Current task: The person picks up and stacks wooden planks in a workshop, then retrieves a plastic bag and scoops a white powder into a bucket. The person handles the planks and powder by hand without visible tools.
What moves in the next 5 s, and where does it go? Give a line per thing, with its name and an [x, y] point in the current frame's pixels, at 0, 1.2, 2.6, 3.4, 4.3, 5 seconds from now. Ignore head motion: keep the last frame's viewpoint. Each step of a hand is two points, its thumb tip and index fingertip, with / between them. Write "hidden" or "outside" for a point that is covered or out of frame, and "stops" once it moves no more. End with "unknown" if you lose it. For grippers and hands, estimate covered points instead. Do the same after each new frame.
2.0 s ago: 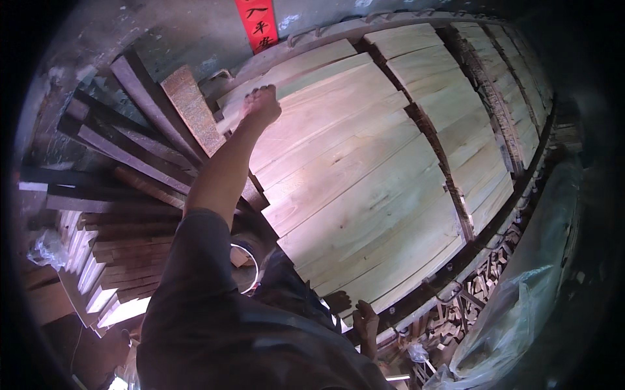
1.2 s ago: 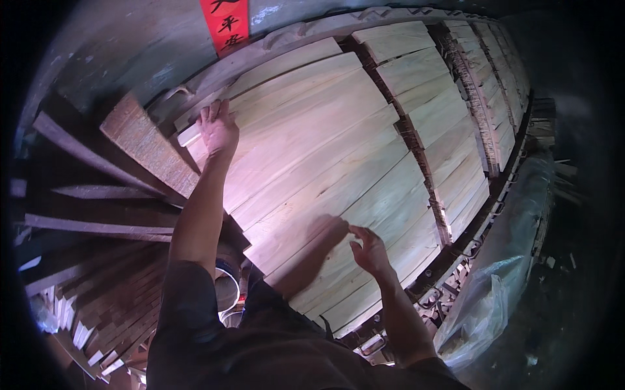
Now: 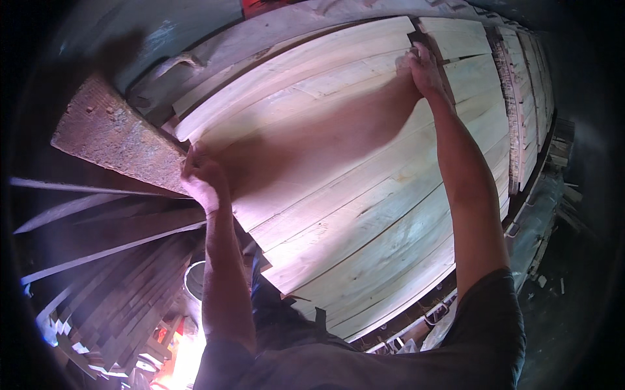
narrow pale wooden plank: [288, 62] [302, 56] [293, 84] [319, 83] [360, 122] [360, 122]
left hand: [196, 146]/[200, 145] [286, 77]/[282, 49] [188, 152]/[186, 144] [194, 140]/[186, 126] [247, 240]/[247, 229] [236, 215]/[240, 205]
right hand: [409, 55]/[415, 42] [372, 155]/[391, 127] [379, 156]/[391, 131] [382, 156]/[393, 133] [388, 303]/[393, 298] [394, 297]/[397, 292]

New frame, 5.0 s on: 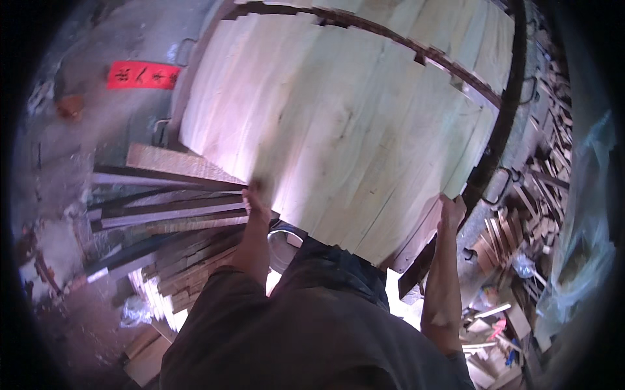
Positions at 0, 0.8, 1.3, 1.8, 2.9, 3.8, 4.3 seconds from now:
left hand: [248, 183]/[255, 178] [274, 208]/[294, 198] [282, 212]/[300, 205] [304, 223]/[321, 208] [257, 201]/[272, 186] [245, 187]/[260, 173] [251, 172]/[247, 169]
right hand: [441, 195]/[447, 189] [424, 212]/[425, 205] [436, 214]/[449, 207] [445, 236]/[457, 219] [443, 244]/[452, 227] [451, 242]/[458, 226] [446, 245]/[452, 229]

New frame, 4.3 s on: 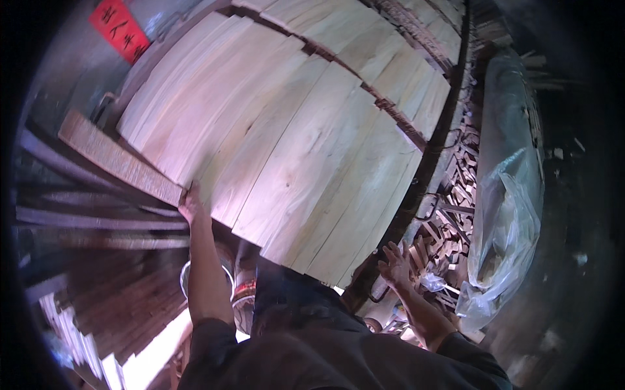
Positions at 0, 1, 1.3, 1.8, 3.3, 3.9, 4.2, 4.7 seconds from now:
left hand: [195, 182]/[189, 178] [209, 223]/[188, 223] [358, 273]/[346, 257] [386, 276]/[385, 257] [470, 280]/[467, 266] [471, 283]/[469, 268] [457, 288]/[456, 270] [444, 298]/[445, 283]
right hand: [382, 263]/[386, 249] [376, 255]/[380, 241] [370, 297]/[377, 280] [376, 324]/[372, 322] [477, 270]/[472, 277] [483, 273]/[476, 279] [475, 278]/[469, 284] [466, 294]/[459, 298]

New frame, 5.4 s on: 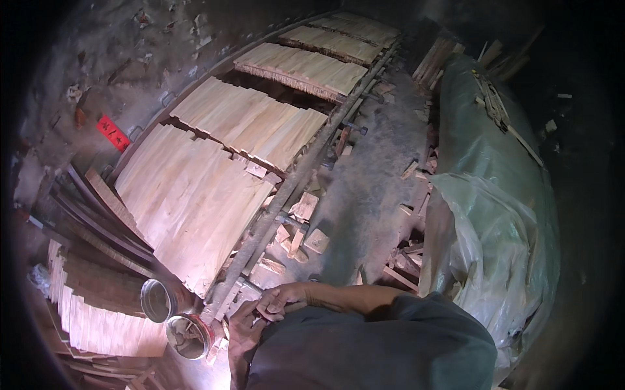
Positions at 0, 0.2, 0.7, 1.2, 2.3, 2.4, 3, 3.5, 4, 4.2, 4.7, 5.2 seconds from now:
left hand: [268, 323]/[265, 304] [285, 334]/[281, 320] [295, 347]/[294, 339] outside outside outside outside unknown
right hand: [271, 313]/[275, 321] [293, 318]/[297, 328] [310, 338]/[312, 347] outside outside outside outside [118, 387]/[120, 385] [60, 297]/[58, 285] [56, 277]/[56, 271] [44, 259]/[46, 248] [40, 262]/[42, 261]

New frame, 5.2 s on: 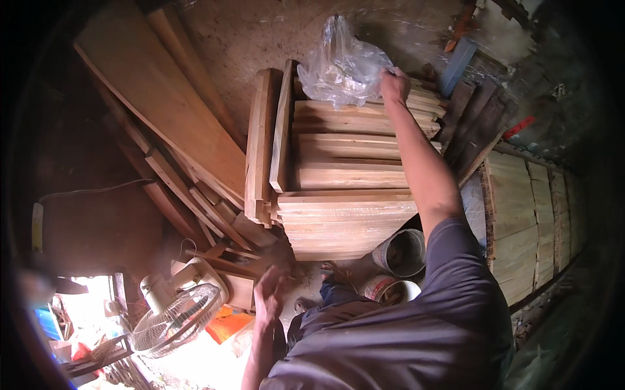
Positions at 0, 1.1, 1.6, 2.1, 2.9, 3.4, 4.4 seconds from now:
clear plastic bag: [344, 68] outside outside outside outside outside outside
printed powder packet: [337, 74] [439, 356] [462, 385] outside outside outside outside
left hand: [280, 278]/[276, 268] [444, 335]/[457, 313] [484, 375]/[486, 373] [491, 387]/[489, 388] outside outside outside
right hand: [380, 69]/[383, 72] [452, 387]/[453, 385] outside outside outside outside outside

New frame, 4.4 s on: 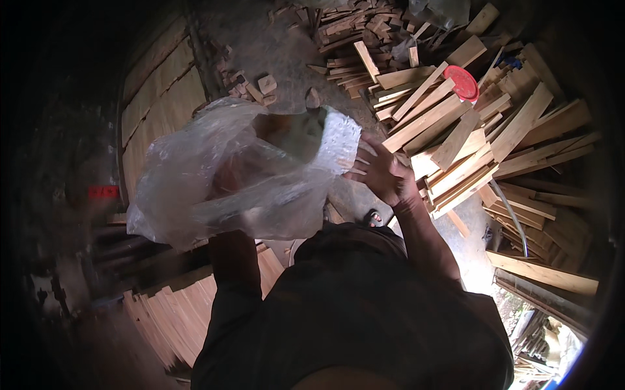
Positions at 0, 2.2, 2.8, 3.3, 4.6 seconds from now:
clear plastic bag: [225, 175] hidden [155, 367] [151, 366] hidden
printed powder packet: [311, 138] [241, 237] [225, 230] [254, 236] [295, 122]
right hand: [394, 166]/[360, 136] [252, 225]/[244, 226] [244, 220]/[226, 224] [292, 246]/[270, 223] [388, 179]/[382, 176]

